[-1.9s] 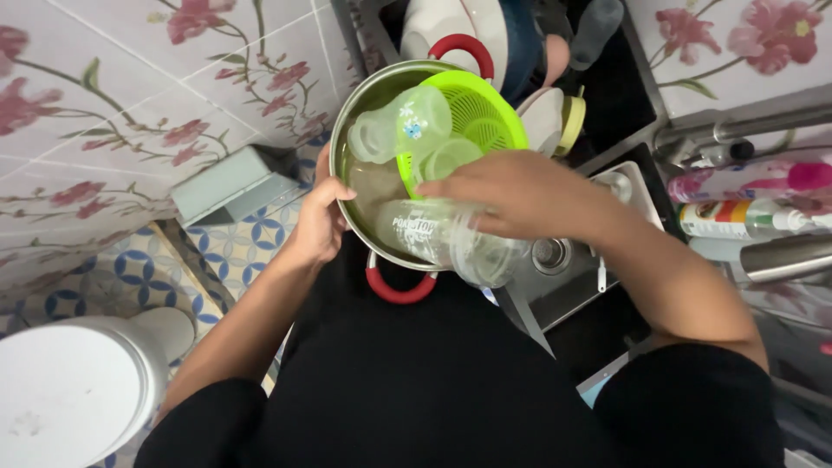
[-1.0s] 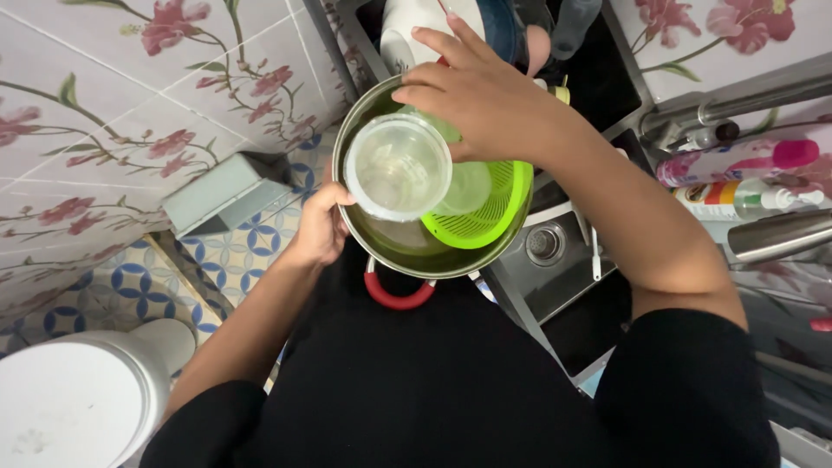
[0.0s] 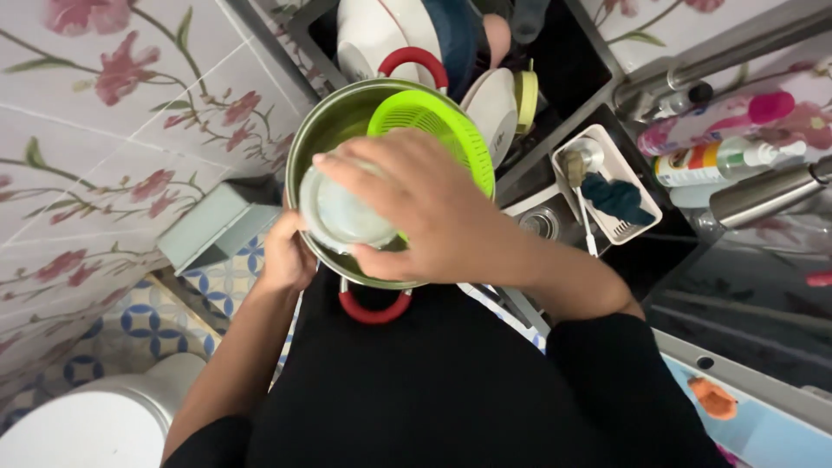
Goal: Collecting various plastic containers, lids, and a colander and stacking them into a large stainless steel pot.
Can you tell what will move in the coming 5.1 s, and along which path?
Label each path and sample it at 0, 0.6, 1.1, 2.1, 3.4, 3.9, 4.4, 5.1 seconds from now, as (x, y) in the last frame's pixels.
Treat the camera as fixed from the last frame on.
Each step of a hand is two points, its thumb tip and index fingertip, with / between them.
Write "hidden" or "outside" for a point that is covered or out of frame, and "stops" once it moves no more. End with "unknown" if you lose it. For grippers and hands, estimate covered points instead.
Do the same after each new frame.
steel pot with red handles: (389, 183) (366, 180) (366, 156) (363, 137) (353, 146) (363, 146) (364, 151) (390, 156)
lime green colander: (435, 149) (408, 164) (407, 139) (405, 118) (387, 122) (397, 123) (399, 129) (436, 149)
large clear plastic container: (348, 204) (325, 204) (325, 185) (324, 167) (307, 172) (322, 168) (327, 173) (363, 176)
clear bottle with blue print: (354, 202) (327, 204) (328, 185) (329, 166) (309, 173) (326, 168) (331, 175) (364, 176)
small clear plastic cup: (409, 185) (399, 178) (401, 154) (400, 137) (389, 144) (397, 143) (398, 149) (425, 161)
pale blue bottle ring: hidden hidden hidden (558, 69) (374, 218) (379, 218) (379, 222) (389, 229)
yellow plastic juicer lid: (525, 100) (525, 100) (525, 100) (525, 100) (525, 100) (525, 100) (526, 98) (386, 71)
left hand: (308, 223)/(314, 176) (282, 220)/(299, 203) (284, 192)/(302, 180) (282, 177)/(300, 165) (272, 196)/(287, 169) (285, 197)/(305, 174) (284, 198)/(308, 177) (313, 197)/(317, 157)
right hand: (354, 246)/(323, 164) (579, 45)/(601, 19) (531, 96)/(538, 83) (567, 84)/(569, 71) (572, 56)/(562, 61) (514, 105)/(522, 93) (524, 103)/(530, 94) (413, 86)/(376, 71)

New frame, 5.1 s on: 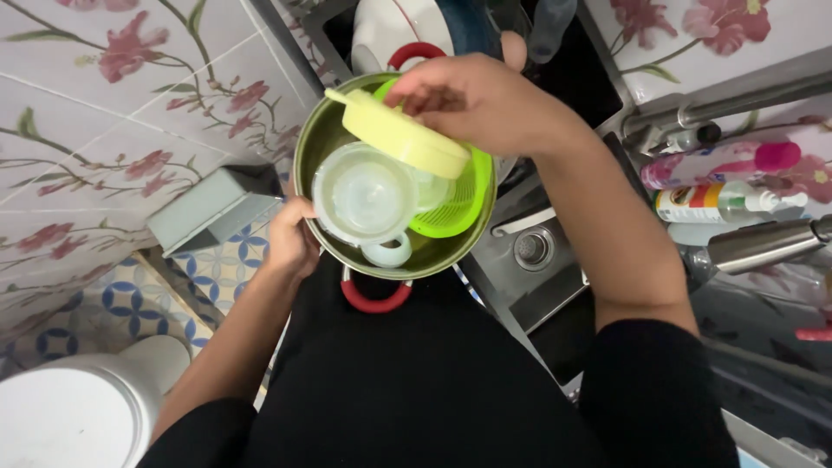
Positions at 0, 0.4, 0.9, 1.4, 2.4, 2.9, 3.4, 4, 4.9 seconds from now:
steel pot with red handles: (395, 177) (387, 181) (307, 169) (338, 154) (354, 147) (332, 162) (315, 156) (297, 154) (322, 172)
lime green colander: (442, 175) (440, 188) (365, 151) (388, 137) (398, 122) (374, 140) (360, 134) (336, 127) (361, 145)
large clear plastic container: (365, 194) (358, 209) (259, 214) (289, 192) (324, 177) (290, 190) (265, 190) (247, 190) (291, 201)
clear bottle with blue print: (367, 194) (359, 211) (265, 216) (293, 194) (325, 177) (292, 190) (266, 192) (248, 191) (292, 201)
small clear plastic cup: (429, 186) (430, 188) (351, 171) (376, 157) (387, 147) (367, 173) (353, 170) (338, 163) (362, 175)
pale blue bottle ring: (386, 250) (385, 255) (333, 238) (357, 225) (370, 223) (348, 236) (340, 232) (329, 230) (345, 246)
yellow plastic juicer lid: (403, 134) (362, 146) (264, 117) (302, 97) (311, 92) (290, 122) (274, 114) (247, 116) (267, 139)
frosted baby bottle: (550, 29) (550, 29) (550, 29) (558, 21) (471, 151) (370, 161) (343, 156) (325, 147) (370, 156)
clear bottle nipple: hidden hidden (456, 174) (456, 174) (456, 174) (456, 174) (456, 174) (456, 174) (512, 166)
left hand: (313, 212)/(322, 169) (302, 218)/(321, 187) (225, 219)/(234, 192) (256, 196)/(270, 171) (275, 199)/(295, 178) (252, 206)/(272, 185) (232, 216)/(244, 177) (216, 223)/(226, 185) (247, 234)/(265, 208)
right hand: (426, 126)/(391, 107) (382, 112)/(364, 118) (586, 109)/(586, 103) (569, 20)/outside (477, 187)/(534, 117) (362, 207)/(382, 148) (492, 212)/(504, 208) (484, 159)/(485, 156) (508, 153)/(528, 145)

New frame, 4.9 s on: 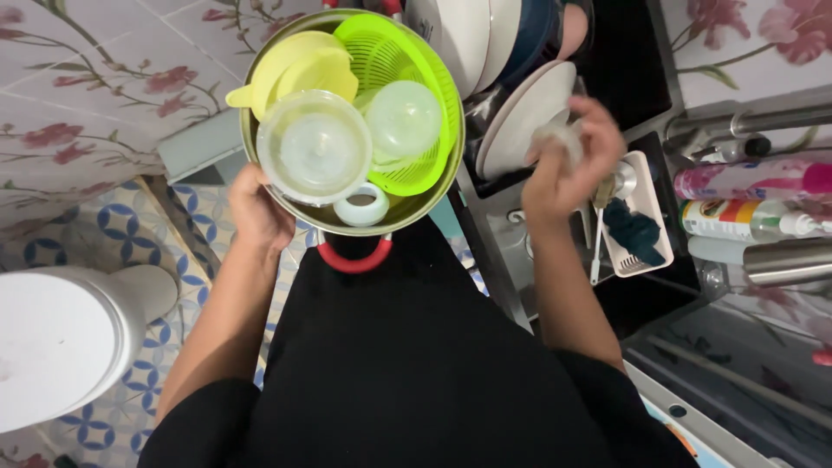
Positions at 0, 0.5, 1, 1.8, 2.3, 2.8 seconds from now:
steel pot with red handles: (352, 122) (341, 121) (337, 114) (327, 111) (333, 112) (351, 124)
lime green colander: (397, 101) (387, 93) (374, 91) (368, 83) (375, 86) (395, 103)
large clear plastic container: (315, 147) (284, 129) (285, 141) (280, 138) (283, 138) (301, 140)
clear bottle with blue print: (316, 147) (284, 129) (286, 142) (281, 140) (284, 140) (303, 142)
small clear plastic cup: (393, 134) (379, 131) (375, 126) (366, 117) (371, 121) (389, 134)
pale blue bottle ring: (361, 204) (349, 203) (351, 192) (345, 178) (350, 182) (358, 196)
yellow plastic juicer lid: (302, 73) (293, 67) (286, 64) (273, 58) (281, 57) (307, 64)
frosted baby bottle: (403, 118) (383, 114) (373, 109) (362, 104) (369, 105) (390, 118)
clear bottle nipple: (556, 146) (359, 190) (353, 180) (346, 166) (351, 171) (361, 189)
green plastic pitcher: hidden hidden hidden outside outside (645, 60)
left hand: (265, 172)/(288, 149) (259, 177)/(276, 144) (249, 161)/(266, 135) (244, 150)/(265, 131) (249, 153)/(268, 132) (264, 158)/(286, 135)
right hand: (554, 133)/(578, 127) (351, 238)/(343, 181) (494, 149)/(487, 147) outside (677, 13)/outside (688, 142)/(685, 121)

